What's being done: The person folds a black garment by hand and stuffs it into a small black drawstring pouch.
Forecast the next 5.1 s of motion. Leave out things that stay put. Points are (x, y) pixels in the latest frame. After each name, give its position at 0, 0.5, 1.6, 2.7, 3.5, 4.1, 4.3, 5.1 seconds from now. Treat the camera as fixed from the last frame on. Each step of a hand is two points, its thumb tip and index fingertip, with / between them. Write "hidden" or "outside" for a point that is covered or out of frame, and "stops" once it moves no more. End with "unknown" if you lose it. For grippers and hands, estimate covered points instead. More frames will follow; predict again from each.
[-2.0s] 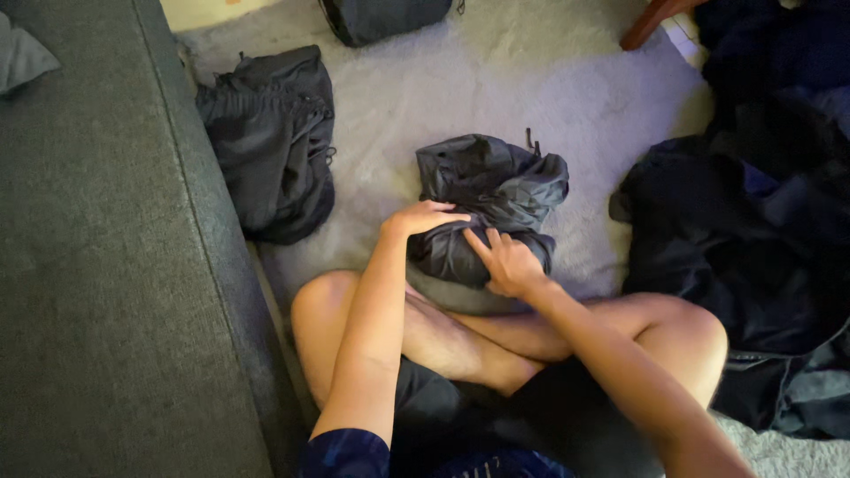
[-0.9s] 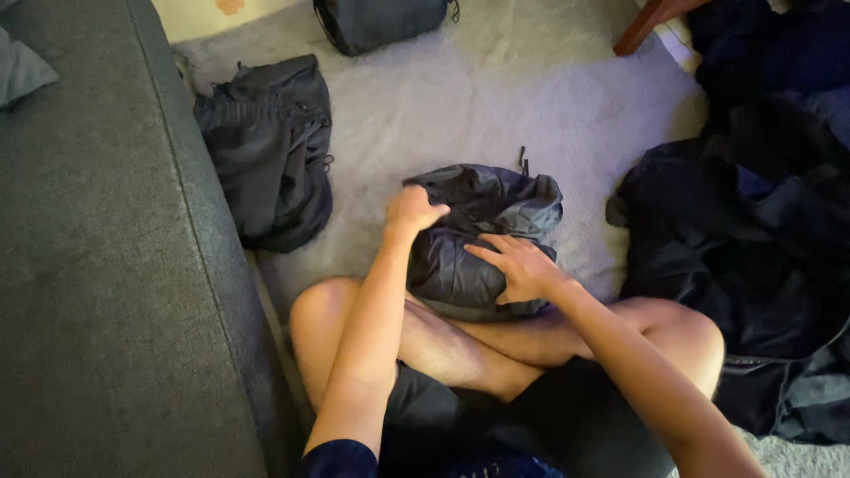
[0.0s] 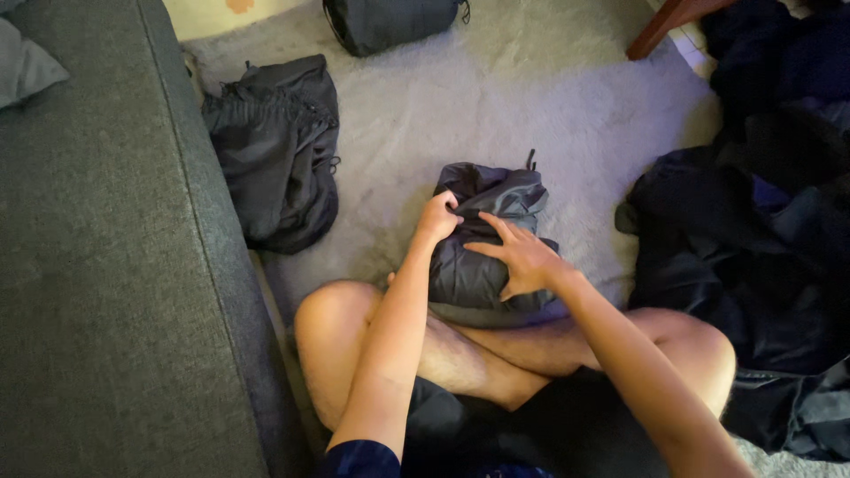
black nylon garment: (489, 239) (485, 237) (483, 239) (486, 258) (482, 255) stops
left hand: (463, 219)/(456, 207) (505, 230)/(503, 230) (466, 266)/(457, 229) (471, 304)/(490, 231) (475, 298)/(491, 233) (478, 292)/(481, 225) (477, 293)/(485, 206) (475, 289)/(489, 225)
right hand: (507, 304)/(468, 247) (500, 284)/(475, 244) (510, 293)/(487, 230) (509, 190)/(514, 187) (464, 151)/(468, 148) (476, 244)/(487, 244) (480, 281)/(483, 278) (570, 224)/(572, 227)

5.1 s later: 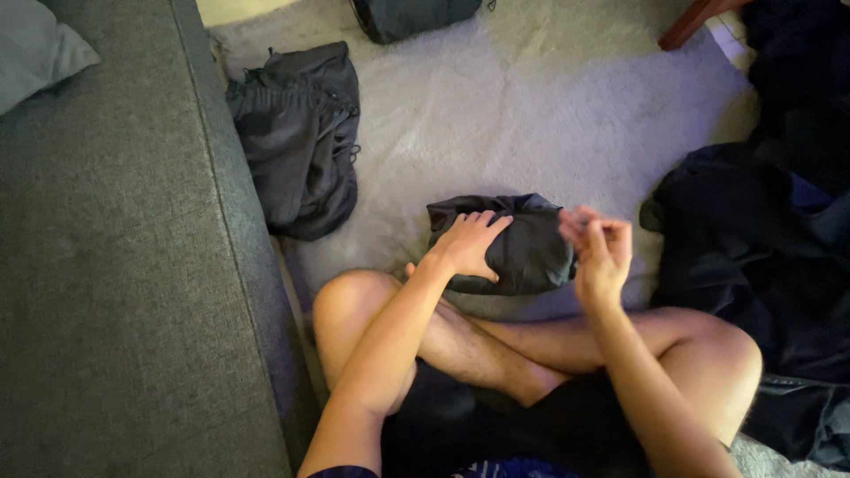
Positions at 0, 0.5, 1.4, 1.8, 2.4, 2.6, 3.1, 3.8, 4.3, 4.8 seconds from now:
black nylon garment: (502, 244) (503, 243) (507, 245) (507, 244) (499, 224) (498, 222) (523, 203) (525, 198) (510, 198) (496, 200)
left hand: (495, 282)/(510, 218) (495, 282)/(512, 220) (493, 285)/(514, 226) (495, 281)/(520, 221) (536, 247)/(525, 190) (534, 247)/(499, 182) (509, 258)/(474, 178) (506, 249)/(524, 188) (487, 223)/(519, 195) (445, 225)/(497, 204)
right hand: (596, 218)/(597, 222) (520, 199)/(524, 190) (501, 275)/(514, 276) (506, 299)/(514, 299) (518, 260)/(519, 261) (511, 253)/(514, 257) (511, 257)/(518, 257) (518, 251)/(525, 255) (499, 245)/(504, 244) (462, 241)/(465, 240)

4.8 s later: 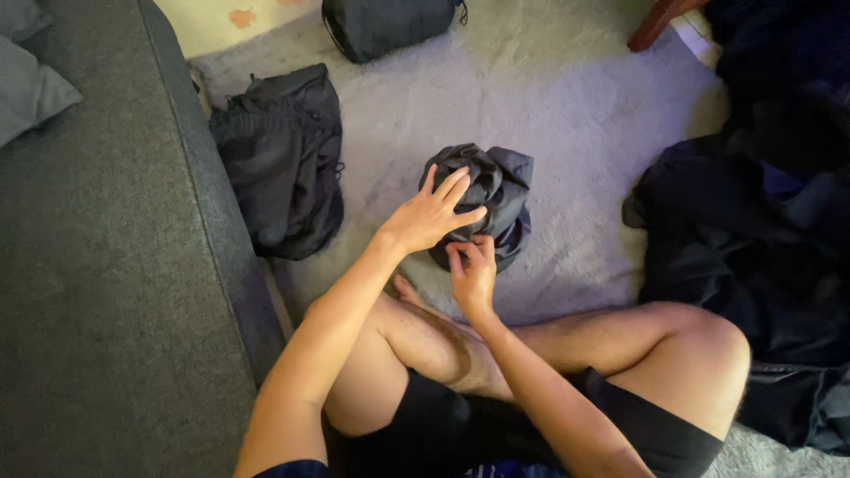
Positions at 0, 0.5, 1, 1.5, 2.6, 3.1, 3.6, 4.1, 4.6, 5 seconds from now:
black nylon garment: (481, 206) (476, 211) (455, 218) (464, 220) (478, 211) (490, 208) (500, 209) stops
left hand: (433, 234)/(482, 210) (433, 227)/(467, 217) (405, 216)/(425, 207) (417, 226)/(443, 213) (438, 226)/(470, 188) (467, 228)/(497, 188) (480, 230)/(512, 188) (482, 223)/(514, 190) stops
right hand: (449, 248)/(453, 247) (516, 212)/(526, 190) (475, 243)/(477, 224) (495, 201)/(489, 186) (476, 258)/(486, 245) (466, 257)/(486, 251) (496, 240)/(508, 243) (502, 238)/(506, 236) stops

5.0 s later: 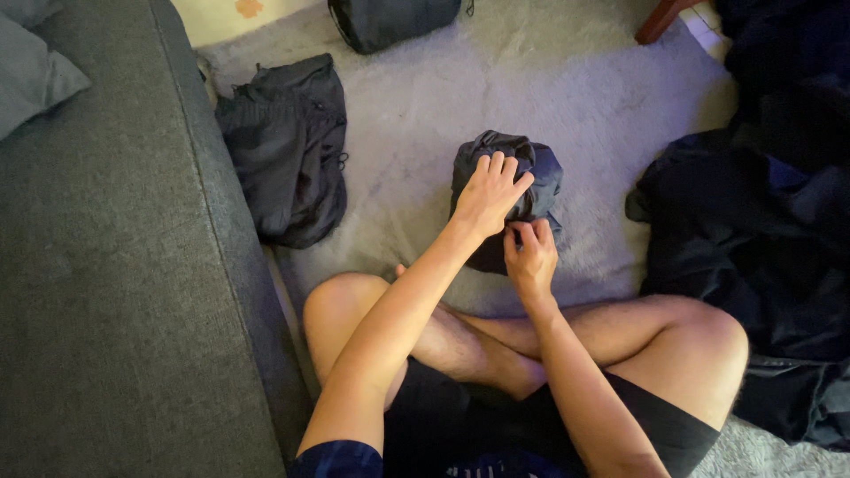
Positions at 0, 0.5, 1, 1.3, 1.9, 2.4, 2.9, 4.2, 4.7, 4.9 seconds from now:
black nylon garment: (507, 200) (507, 201) (507, 200) (504, 203) (526, 225) (529, 226) (531, 224) (535, 211) stops
left hand: (489, 211)/(522, 179) (490, 213)/(522, 178) (494, 225)/(525, 177) (506, 227)/(513, 170) (495, 218)/(494, 190) (496, 282)/(505, 205) (503, 281)/(513, 211) (552, 247)/(556, 241) (560, 244)/(556, 242) (551, 245)/(551, 240)
right hand: (510, 229)/(513, 227) (510, 231)/(513, 230) (514, 228)/(517, 230) (515, 239)/(520, 241) (504, 267)/(506, 267) (525, 277)/(529, 278) (553, 267)/(558, 267) (562, 238)/(558, 240) (570, 230)/(572, 231) (567, 232)/(575, 232)

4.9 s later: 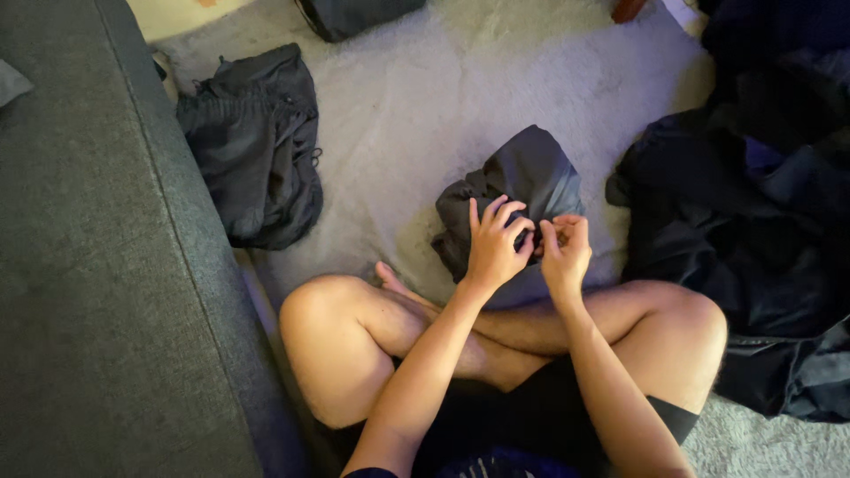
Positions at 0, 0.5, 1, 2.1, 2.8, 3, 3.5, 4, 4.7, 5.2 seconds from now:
black nylon garment: (510, 200) (508, 199) (507, 200) (501, 200) (502, 195) (502, 194) (498, 198) (491, 198) (497, 196) (499, 194)
left hand: (530, 235)/(530, 231) (519, 231)/(522, 227) (533, 238)/(524, 231) (494, 219)/(493, 218) (523, 230)/(525, 218) (523, 229)/(521, 227) (515, 215)/(511, 218) (492, 202)/(490, 205) (515, 219)/(515, 218) (517, 222)/(517, 221)
right hand: (546, 221)/(554, 222) (527, 235)/(529, 227) (530, 235)/(527, 230) (536, 236)/(538, 231) (527, 226)/(526, 221) (525, 224)/(526, 219) (525, 230)/(528, 228) (525, 244)/(533, 241) (521, 213)/(528, 212) (517, 230)/(518, 220)

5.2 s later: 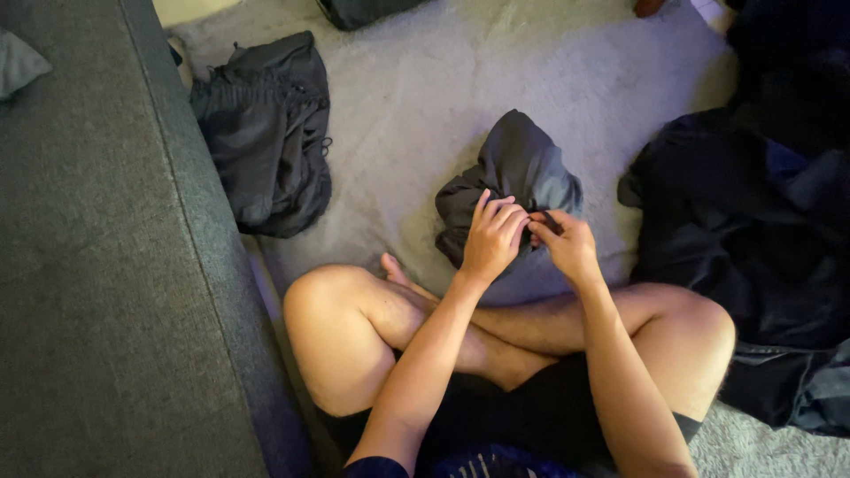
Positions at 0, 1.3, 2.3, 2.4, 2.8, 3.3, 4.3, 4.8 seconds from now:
black drawstring pouch: (264, 150) (264, 150) (264, 150) (264, 150) (276, 152) (268, 163) (348, 187) (381, 201)
left hand: (528, 217)/(528, 216) (516, 219)/(513, 221) (396, 199)/(393, 183) (359, 192)/(353, 185) (304, 168)/(282, 166) (310, 166)/(294, 163) (308, 133)/(298, 130) (398, 163)/(380, 151)
right hand: (527, 226)/(528, 216) (545, 223)/(548, 206) (401, 215)/(393, 178) (368, 204)/(363, 181) (297, 207)/(286, 188) (301, 198)/(289, 182) (384, 242)/(368, 160) (414, 156)/(410, 140)

